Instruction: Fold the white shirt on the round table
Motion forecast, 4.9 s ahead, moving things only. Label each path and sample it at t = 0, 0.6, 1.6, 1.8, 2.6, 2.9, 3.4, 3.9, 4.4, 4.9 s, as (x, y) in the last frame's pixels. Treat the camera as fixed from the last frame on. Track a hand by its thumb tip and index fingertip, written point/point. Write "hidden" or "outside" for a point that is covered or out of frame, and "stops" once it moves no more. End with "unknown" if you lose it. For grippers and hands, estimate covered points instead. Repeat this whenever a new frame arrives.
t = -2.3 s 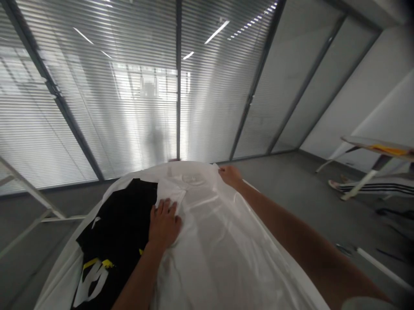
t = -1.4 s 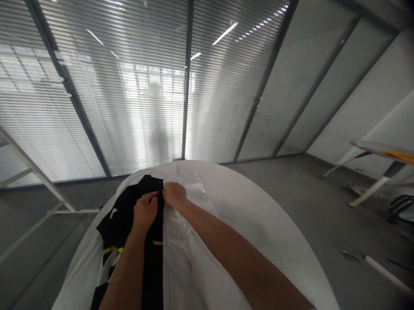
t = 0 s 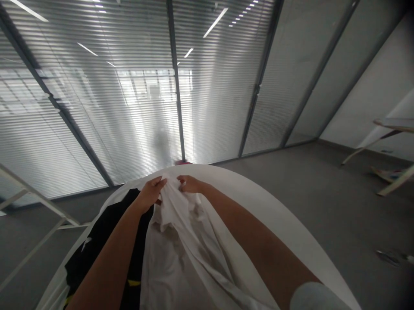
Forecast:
white shirt: (188, 245) (185, 245) (185, 247) (185, 248) (185, 252) (184, 253) (183, 251) (188, 263) outside outside
left hand: (169, 180)/(171, 182) (160, 183)/(163, 183) (158, 216)/(162, 193) (160, 195)/(162, 190) (167, 198)/(160, 191) (168, 199)/(161, 191) (168, 198)/(161, 190) (183, 215)/(184, 206) (168, 264)/(175, 242) outside/(176, 278)
right hand: (183, 189)/(176, 183) (181, 186)/(175, 183) (184, 182)/(183, 175) (185, 197)/(185, 185) (193, 212)/(194, 198) (198, 199)/(198, 191) (199, 191)/(198, 184) (243, 265)/(229, 247) outside/(251, 304) outside

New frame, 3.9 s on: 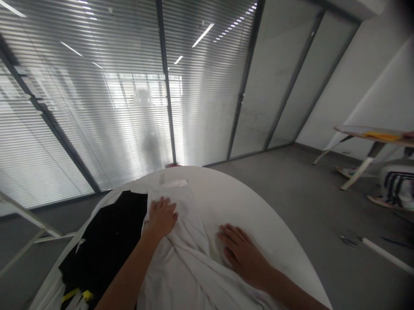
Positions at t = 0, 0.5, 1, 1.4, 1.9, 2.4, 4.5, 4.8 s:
white shirt: (181, 254) (191, 302) outside outside outside outside outside outside
left hand: (176, 212)/(176, 204) (162, 256)/(168, 236) (164, 297)/(170, 268) (160, 306)/(168, 268) outside outside unknown
right hand: (228, 251)/(217, 237) (242, 293)/(234, 281) outside outside outside unknown

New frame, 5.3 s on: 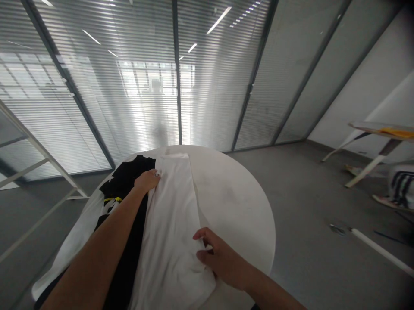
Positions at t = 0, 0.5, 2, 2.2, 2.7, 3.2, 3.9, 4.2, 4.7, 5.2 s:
white shirt: (173, 228) (180, 223) (179, 209) (178, 205) (177, 203) (178, 204) (177, 199) (187, 193) (188, 199) (188, 195)
left hand: (161, 175)/(157, 171) (157, 173)/(160, 172) (158, 166)/(160, 168) (160, 156)/(158, 157) (164, 163)/(162, 165) (164, 161)/(162, 158) (164, 157)/(162, 151) (171, 153)/(168, 145) (175, 156)/(173, 148) (170, 155)/(168, 147)
right hand: (202, 256)/(196, 241) (230, 284)/(218, 262) (181, 176)/(182, 169) (185, 169)/(185, 165) (189, 164)/(190, 157) (187, 160)/(188, 158) (192, 153)/(195, 150) (205, 146)/(208, 143) (196, 154)/(198, 151) (202, 150)/(204, 149)

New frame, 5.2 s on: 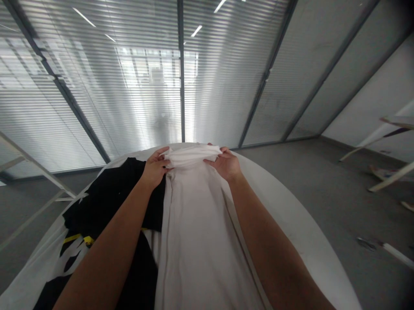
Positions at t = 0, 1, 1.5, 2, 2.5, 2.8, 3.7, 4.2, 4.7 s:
white shirt: (199, 228) (199, 237) (199, 236) (197, 236) stops
left hand: (172, 162)/(168, 148) (170, 176)/(179, 163) (172, 176)/(177, 172) (171, 175)/(173, 172) (167, 178)/(165, 175) (167, 179)/(173, 179) (181, 190)/(188, 180) (178, 190)/(186, 185) (179, 187)/(185, 184)
right hand: (219, 155)/(223, 153) (215, 167)/(217, 166) (216, 161)/(215, 159) (212, 163)/(214, 162) (225, 166)/(224, 168) (215, 169)/(211, 168) (212, 166)/(210, 159) (205, 175)/(206, 163) (210, 183)/(198, 162)

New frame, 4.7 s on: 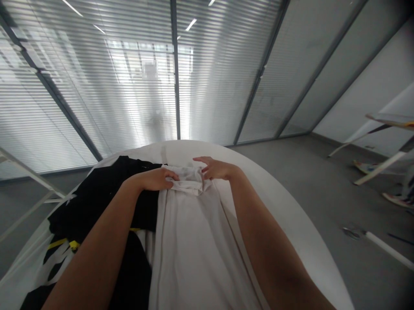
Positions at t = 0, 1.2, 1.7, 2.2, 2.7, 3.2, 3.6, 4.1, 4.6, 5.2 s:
white shirt: (192, 238) (192, 237) (192, 236) (191, 237) (194, 237) (203, 231) (202, 228) (203, 227) stops
left hand: (173, 186)/(180, 182) (204, 195)/(201, 179) (194, 178)/(191, 171) (178, 172)/(171, 164) (169, 167)/(167, 165) (179, 160)/(177, 156) (177, 159)/(174, 156) (178, 154)/(173, 154) (174, 149)/(170, 150) (172, 148)/(168, 149)
right hand: (205, 180)/(193, 159) (213, 197)/(210, 188) (197, 164)/(197, 157) (196, 168)/(199, 161) (206, 170)/(206, 168) (220, 158)/(221, 156) (216, 155)/(217, 152) (217, 149)/(220, 147) stops

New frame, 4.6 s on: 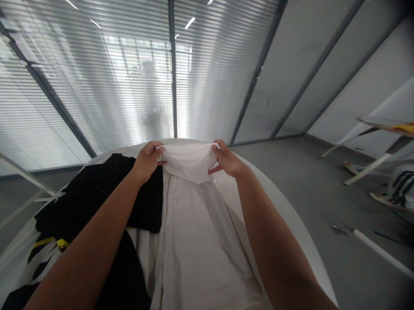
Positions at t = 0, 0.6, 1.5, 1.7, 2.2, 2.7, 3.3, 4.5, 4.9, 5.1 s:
white shirt: (197, 224) (197, 224) (198, 221) (198, 224) (198, 229) (199, 229) (196, 224) (193, 218) stops
left hand: (167, 147)/(164, 148) (166, 146)/(162, 147) (158, 159)/(156, 153) (159, 172)/(164, 161) (175, 164)/(175, 166) (175, 183)/(170, 172) (171, 173)/(173, 172) (172, 178)/(173, 170) (171, 178)/(177, 163) (169, 178)/(174, 165)
right hand: (212, 145)/(212, 144) (212, 145)/(212, 144) (215, 153)/(215, 154) (219, 161)/(219, 161) (212, 172)/(210, 172) (207, 179)/(204, 174) (209, 176)/(205, 174) (211, 184)/(203, 173) (214, 176)/(206, 165) (216, 180)/(208, 169)

